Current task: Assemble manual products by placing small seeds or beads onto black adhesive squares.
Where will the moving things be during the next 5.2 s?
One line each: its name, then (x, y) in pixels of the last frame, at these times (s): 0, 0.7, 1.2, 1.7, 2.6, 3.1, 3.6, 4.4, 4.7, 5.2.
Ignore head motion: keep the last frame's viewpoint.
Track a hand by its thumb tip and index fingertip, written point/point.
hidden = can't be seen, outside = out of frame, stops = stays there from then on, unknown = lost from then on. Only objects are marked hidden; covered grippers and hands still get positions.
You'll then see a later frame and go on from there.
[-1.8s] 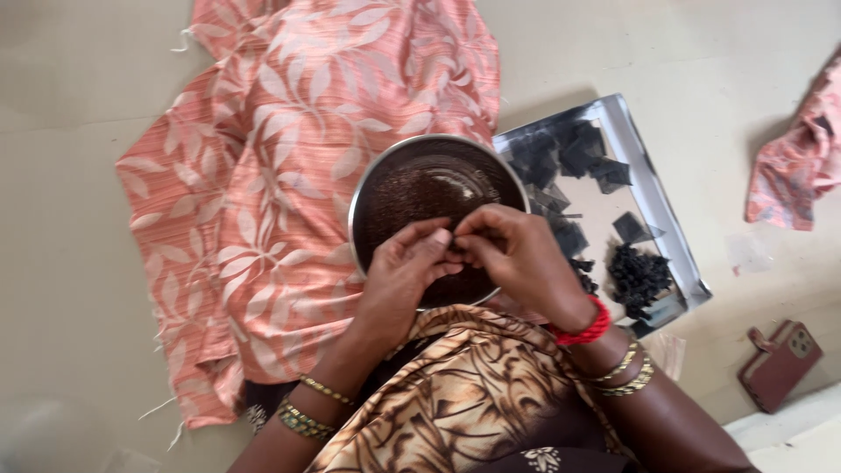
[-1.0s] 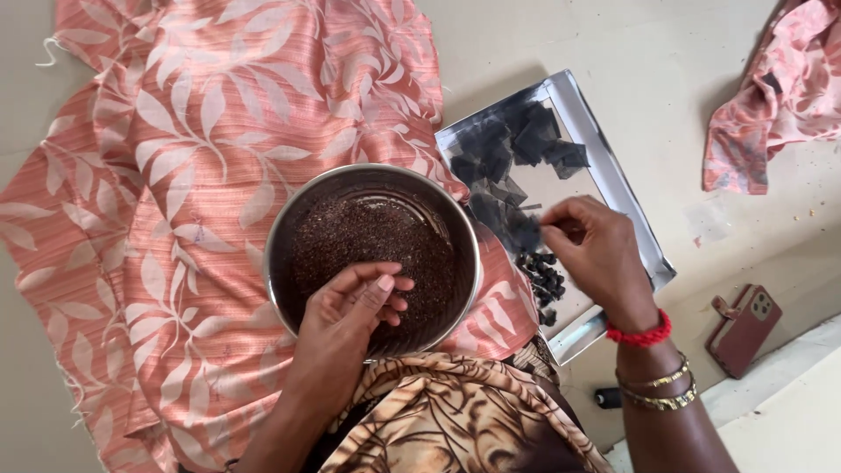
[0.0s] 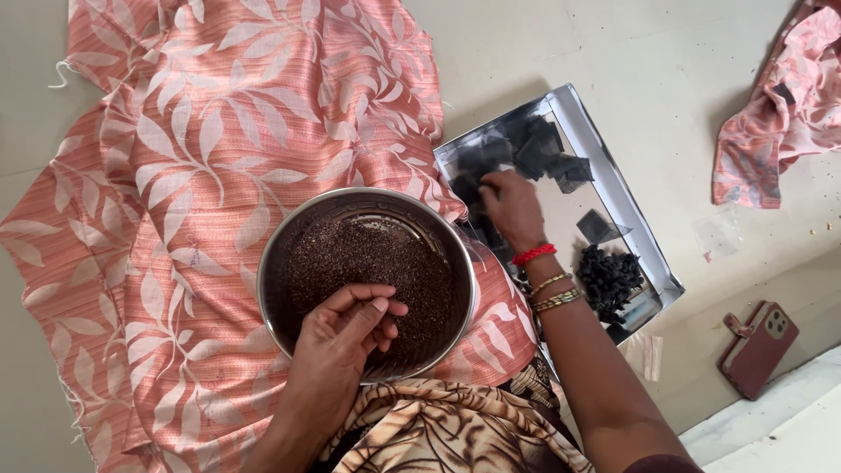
black mesh square: hidden (525, 172) (528, 174) (366, 292) (353, 290) (380, 310) (380, 311) (383, 304) (385, 303) (390, 302)
left hand: (379, 304)/(391, 293) (382, 303)/(394, 293) (377, 296)/(391, 287) (353, 290)/(367, 283) (327, 283)/(342, 263) (371, 297)/(392, 284) (372, 304)/(393, 279) (374, 302)/(395, 285) (374, 301)/(394, 285) (371, 299)/(385, 291)
right hand: (485, 188)/(488, 180) (520, 181)/(531, 169) (552, 164)/(547, 157) (404, 300)/(397, 272) (394, 352)/(376, 335) (399, 303)/(387, 294) (395, 303)/(378, 291) (393, 295)/(394, 283) (399, 294)/(396, 283) (405, 290)/(397, 285)

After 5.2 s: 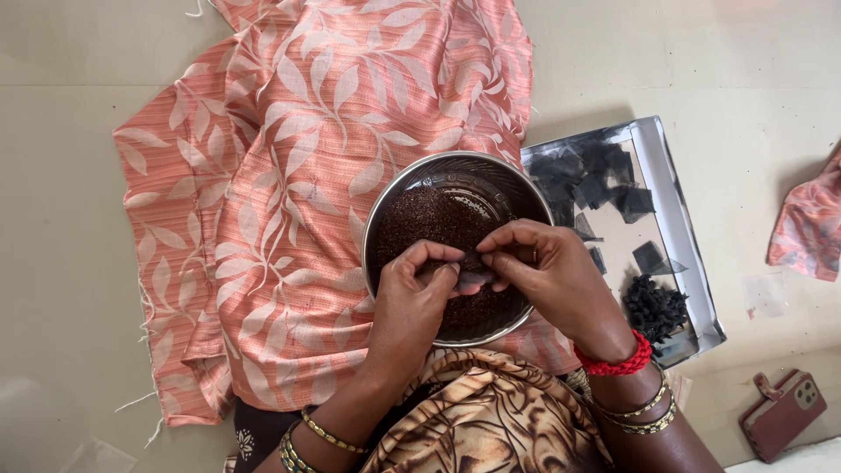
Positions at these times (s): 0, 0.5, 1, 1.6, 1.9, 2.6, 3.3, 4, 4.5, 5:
black mesh square: (470, 268) (470, 270) (468, 271) (467, 267) (469, 264) (483, 277) (491, 284) stops
left hand: (453, 262)/(466, 258) (454, 265)/(463, 260) (460, 268)/(464, 260) (451, 256)/(462, 243) (452, 259)/(464, 240) (474, 274)/(478, 264) (485, 290)/(490, 275) (476, 281)/(488, 275) (491, 296)/(490, 290) (481, 282)/(492, 276)
right hand: (489, 259)/(480, 253) (491, 264)/(475, 257) (482, 276)/(471, 263) (485, 279)/(478, 256) (479, 271)/(483, 251) (494, 277)/(478, 268) (501, 280)/(492, 274) (502, 295)/(492, 276) (506, 290)/(494, 286) (502, 295)/(503, 285)

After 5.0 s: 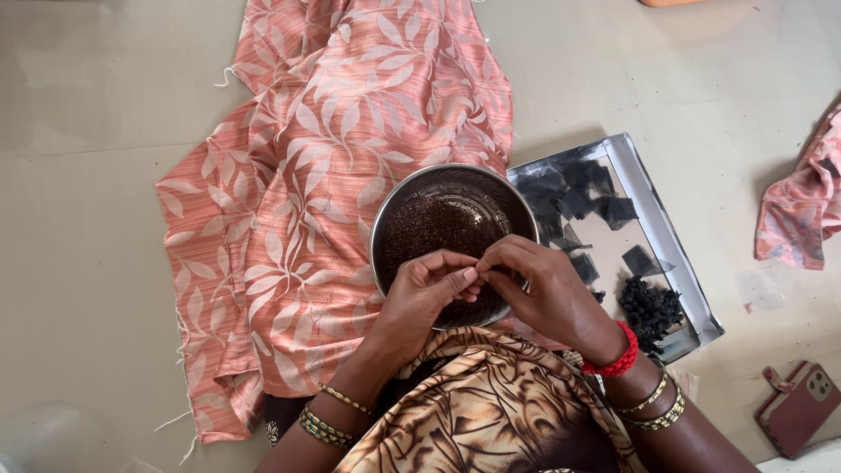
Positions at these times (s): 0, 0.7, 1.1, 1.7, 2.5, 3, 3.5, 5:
black mesh square: (478, 273) (485, 266) (482, 272) (481, 266) (479, 264) (487, 265) (584, 278) hidden
left hand: (470, 270)/(480, 266) (464, 257)/(479, 261) (473, 272)/(475, 270) (466, 258)/(482, 262) (466, 262)/(480, 269) (478, 274)/(477, 261) (457, 256)/(464, 244) (451, 255)/(462, 245)
right hand: (487, 277)/(487, 267) (494, 271)/(489, 267) (494, 276)/(492, 268) (492, 274)/(488, 268) (495, 264)/(493, 256) (504, 268)/(501, 262) (590, 279)/(585, 275) (486, 251)/(481, 242)

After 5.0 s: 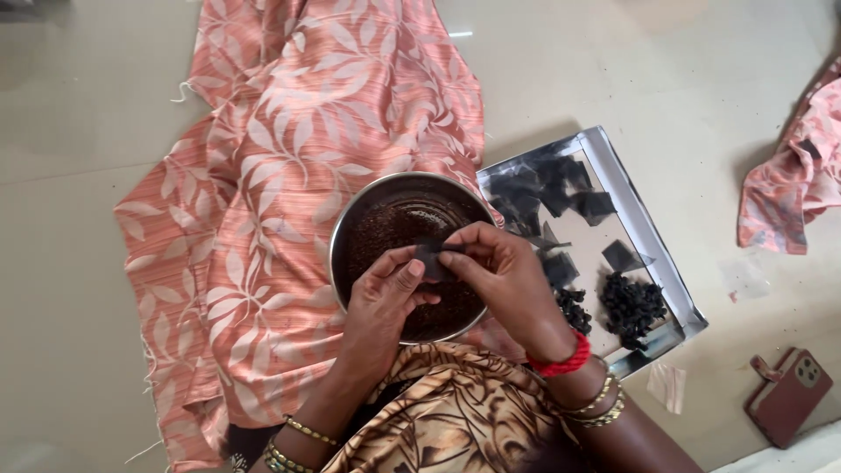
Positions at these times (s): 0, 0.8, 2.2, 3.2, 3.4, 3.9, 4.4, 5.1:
black mesh square: (432, 260) (392, 269) (417, 283) (419, 280) (417, 280) (419, 266) (429, 250) (573, 186)
left hand: (414, 265)/(426, 253) (394, 265)/(405, 254) (416, 278)/(437, 274) (420, 271)/(433, 278) (421, 270)/(431, 278) (404, 261)/(414, 274) (407, 257)/(429, 258) (427, 269)/(437, 258)
right hand: (448, 260)/(443, 250) (450, 302)/(430, 291) (450, 270)/(440, 256) (444, 267)/(440, 264) (444, 265)/(444, 264) (454, 248)/(455, 248) (455, 240)/(454, 238) (575, 195)/(571, 190)

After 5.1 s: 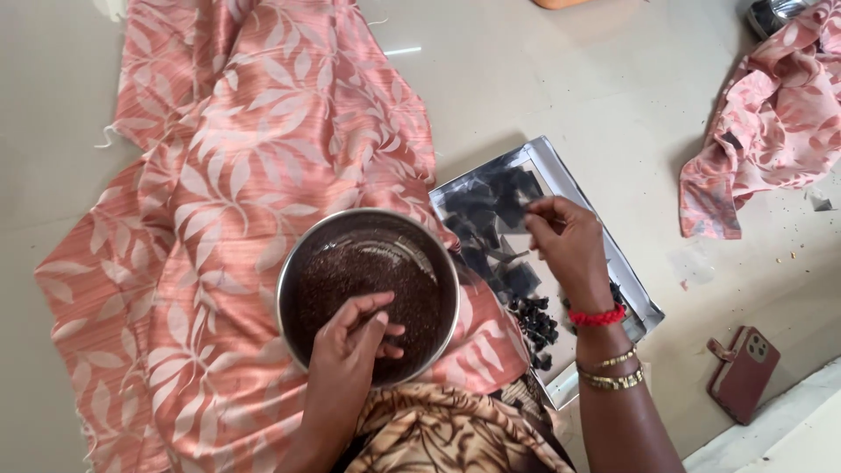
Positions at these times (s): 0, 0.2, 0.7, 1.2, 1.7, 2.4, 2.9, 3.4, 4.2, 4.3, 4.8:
black mesh square: (522, 218) (542, 239) (537, 242) (531, 245) (522, 251) stops
black mesh square: hidden hidden (520, 153) (518, 143) (391, 291) (358, 302) (378, 314) (380, 322) (390, 320) stops
left hand: (383, 313)/(393, 299) (392, 315)/(403, 302) (397, 319)/(411, 309) (380, 310)/(392, 299) (377, 298)/(377, 278) (339, 298)/(355, 283) (361, 308)/(378, 294) (373, 316)/(393, 307) stops
right hand: (530, 218)/(526, 212) (534, 239)/(537, 233) (514, 145)/(527, 152) (524, 143)/(525, 140) (409, 288)/(395, 283) (399, 359)/(372, 350) (408, 328)/(394, 319) (402, 312)/(384, 306) (413, 297)/(395, 280) (403, 309)/(392, 290) (400, 308)/(392, 298)

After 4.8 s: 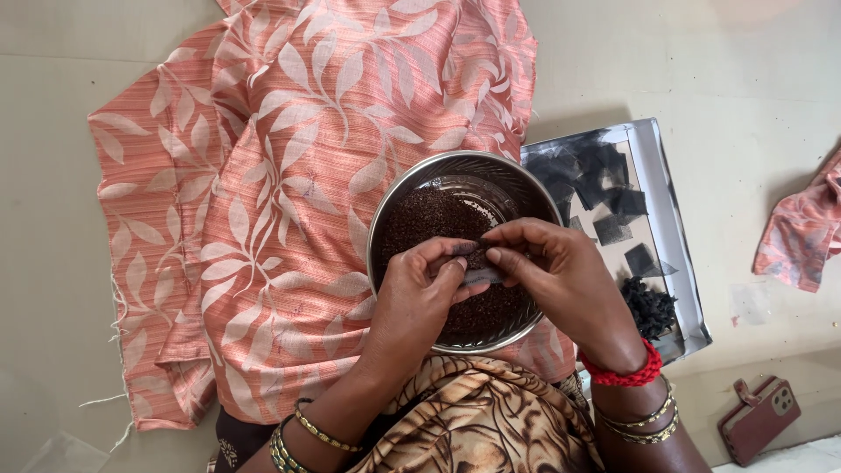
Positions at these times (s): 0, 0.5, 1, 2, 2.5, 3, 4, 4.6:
black mesh square: (478, 264) (476, 268) (478, 268) (482, 271) (485, 258) (488, 261) (483, 266) (495, 267)
left hand: (464, 257)/(482, 250) (458, 255)/(474, 256) (462, 264)/(476, 263) (465, 265)/(477, 268) (468, 258)/(481, 247) (473, 266)/(481, 259) (477, 271)/(472, 251) (485, 266)/(488, 263)
right hand: (495, 256)/(487, 243) (497, 260)/(483, 251) (500, 265)/(488, 258) (503, 281)/(486, 261) (513, 262)/(500, 250) (512, 263)/(498, 252) (491, 285)/(479, 258) (506, 270)/(494, 259)

